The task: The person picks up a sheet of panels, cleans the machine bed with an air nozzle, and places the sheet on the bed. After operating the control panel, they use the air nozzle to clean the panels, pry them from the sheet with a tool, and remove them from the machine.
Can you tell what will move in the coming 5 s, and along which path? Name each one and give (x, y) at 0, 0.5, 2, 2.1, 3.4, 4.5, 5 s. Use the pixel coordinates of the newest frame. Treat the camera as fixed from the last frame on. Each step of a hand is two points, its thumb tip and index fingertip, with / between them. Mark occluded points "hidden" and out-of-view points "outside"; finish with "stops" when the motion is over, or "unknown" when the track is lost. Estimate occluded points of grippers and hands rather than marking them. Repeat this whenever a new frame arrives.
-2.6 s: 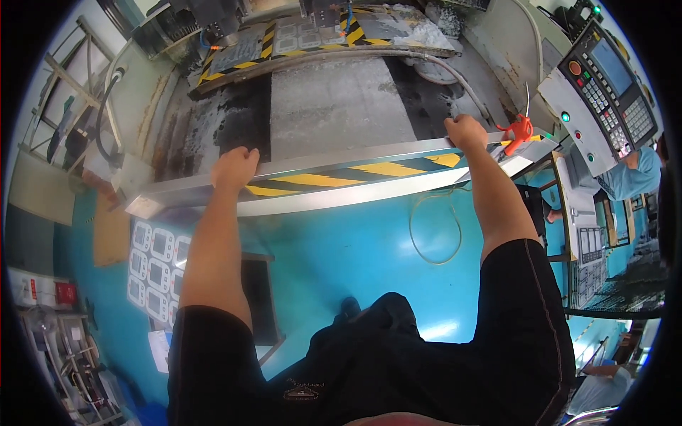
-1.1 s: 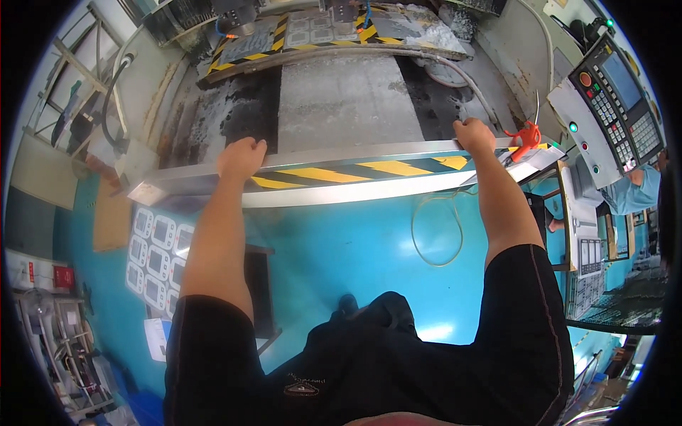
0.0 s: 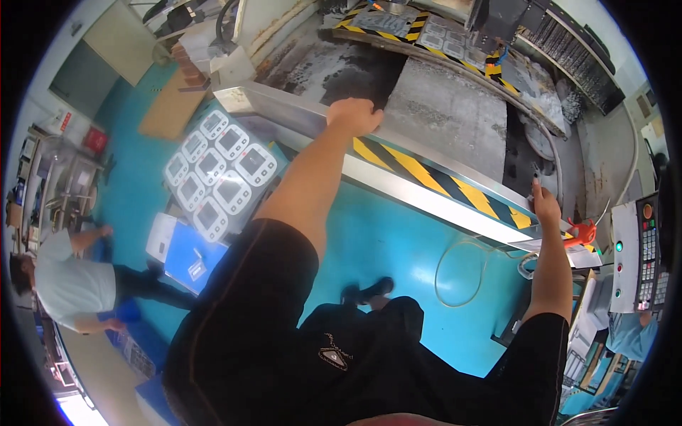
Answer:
red air blow gun: (583, 232) (583, 232) (583, 232) (583, 232) (583, 232) (553, 113) (473, 82)
left hand: (379, 113)/(368, 116) (375, 114)/(362, 118) (351, 121)/(338, 118) (360, 119)/(349, 114) (440, 169)/(429, 142) (334, 123)/(331, 113) (342, 115)/(338, 109)
right hand: (535, 181)/(537, 192) (524, 202)/(531, 191) (471, 320)/(455, 329) (471, 315)/(457, 323) (465, 346)/(462, 349) (557, 128)/(557, 132) (477, 97)/(487, 94)

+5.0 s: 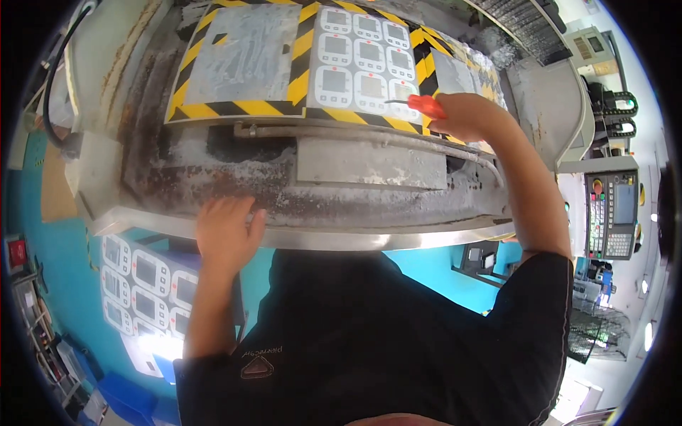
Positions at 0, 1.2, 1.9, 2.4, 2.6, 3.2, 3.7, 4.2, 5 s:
red air blow gun: (428, 106) (375, 132) (372, 116) (438, 112) (419, 105) (352, 62) (375, 62) (359, 48) (429, 98)
left hand: (260, 212)/(250, 201) (259, 198)/(254, 185) (260, 198)/(253, 185) (259, 198)/(252, 184) (259, 201)/(251, 187) (254, 202)/(247, 187) (301, 181)/(291, 157) (312, 182)/(295, 162) (312, 137)/(305, 135)
right hand: (435, 129)/(444, 115) (372, 153)/(393, 150) (377, 120)/(391, 123) (425, 119)/(432, 128) (417, 108)/(419, 116) (352, 70)/(361, 74) (358, 81)/(365, 78) (359, 63)/(364, 60) (416, 116)/(422, 113)

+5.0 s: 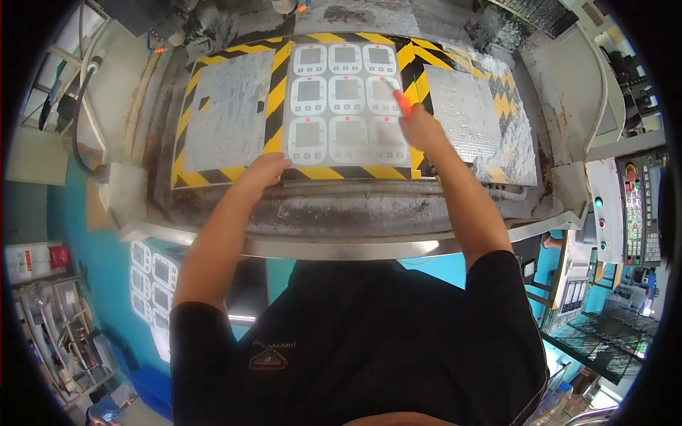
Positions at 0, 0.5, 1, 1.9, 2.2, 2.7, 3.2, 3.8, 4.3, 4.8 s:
red air blow gun: (403, 103) (362, 199) (339, 181) (483, 150) (456, 166) (431, 212) hidden hidden hidden hidden
clear sheet of nine white panels: (346, 94) (346, 94) (345, 98) (351, 103) (183, 261) (166, 319) (166, 337) outside outside hidden
left hand: (289, 162)/(288, 159) (283, 150)/(282, 150) (286, 154)/(284, 154) (297, 133)/(298, 131) (153, 303)/(154, 292) (206, 345)/(202, 343) (177, 405)/(175, 397) outside outside outside
right hand: (393, 126)/(402, 120) (378, 207)/(386, 200) (360, 189)/(365, 180) (474, 166)/(478, 154) (448, 179)/(446, 158) (406, 226)/(437, 205) (193, 304)/(190, 300) outside unknown

